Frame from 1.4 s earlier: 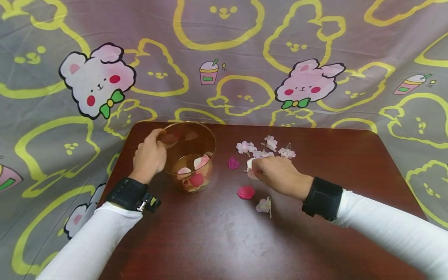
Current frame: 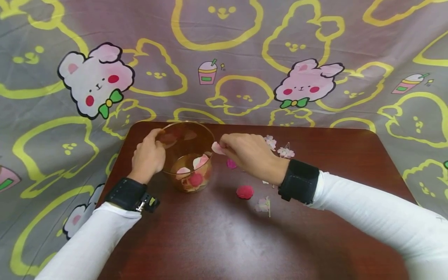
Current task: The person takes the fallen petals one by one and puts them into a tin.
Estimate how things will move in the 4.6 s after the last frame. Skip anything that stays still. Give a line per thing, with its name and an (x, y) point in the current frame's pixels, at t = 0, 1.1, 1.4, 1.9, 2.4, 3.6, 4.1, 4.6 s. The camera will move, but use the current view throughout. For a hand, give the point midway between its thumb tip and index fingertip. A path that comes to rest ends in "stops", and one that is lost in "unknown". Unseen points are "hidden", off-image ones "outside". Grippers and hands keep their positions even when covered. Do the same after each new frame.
right hand: (211, 152) (201, 152) (212, 150) (230, 154) (242, 161) (254, 177) (255, 176) (251, 174)

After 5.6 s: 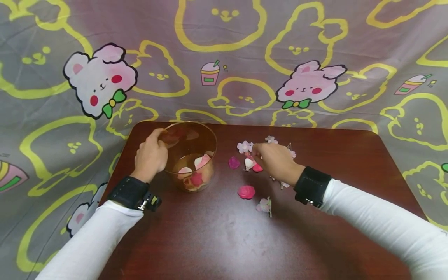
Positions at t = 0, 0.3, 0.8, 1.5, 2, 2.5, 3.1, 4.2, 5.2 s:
pink-edged cream petal: hidden (243, 147) (225, 145) (205, 147) hidden hidden hidden hidden hidden
right hand: (242, 159) (236, 155) (220, 148) (203, 151) (202, 150) (220, 139) (239, 149) (239, 163) (238, 163)

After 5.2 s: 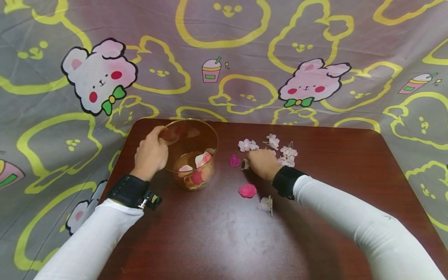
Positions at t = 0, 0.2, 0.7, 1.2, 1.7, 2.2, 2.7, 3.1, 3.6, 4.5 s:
white petal: (245, 164) (245, 161) (242, 158) (238, 155) (233, 147) (228, 139) (213, 141) (206, 147) hidden hidden
right hand: (239, 162) (239, 161) (233, 160) (229, 158) (225, 151) (219, 142) (207, 144) (199, 151) (204, 146) (236, 152)

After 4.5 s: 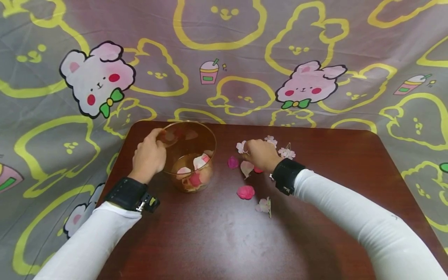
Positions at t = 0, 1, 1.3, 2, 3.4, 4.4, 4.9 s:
cream petal with pink tip: (246, 168) (245, 168) (245, 168) (243, 169) (230, 152) (205, 148) (199, 153)
right hand: (234, 153) (236, 167) (235, 167) (236, 165) (224, 150) (200, 145) (195, 151)

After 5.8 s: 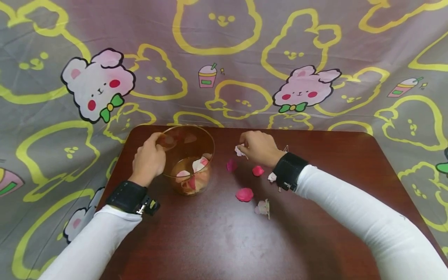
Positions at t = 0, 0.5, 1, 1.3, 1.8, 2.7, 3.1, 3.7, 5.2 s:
bright pink-red petal: (258, 171) (258, 171) (255, 170) (255, 171) (255, 169) (240, 155) (236, 154) (226, 149) (199, 157)
right hand: (229, 146) (245, 166) (246, 169) (245, 170) (246, 167) (232, 155) (228, 154) (218, 149) (194, 155)

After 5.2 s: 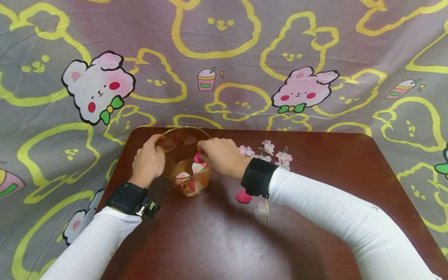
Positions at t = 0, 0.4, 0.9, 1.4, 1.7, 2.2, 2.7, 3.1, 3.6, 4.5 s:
bright pink-red petal: (198, 158) (191, 158) (182, 175) stops
magenta petal: (231, 167) (231, 167) (231, 167) (231, 167) (231, 167) (231, 167) (231, 167) (231, 167) (231, 169) (224, 154)
right hand: (193, 156) (191, 158) (192, 150) (206, 133) (217, 136) (221, 151) (224, 162) (224, 168) (223, 170) (222, 156)

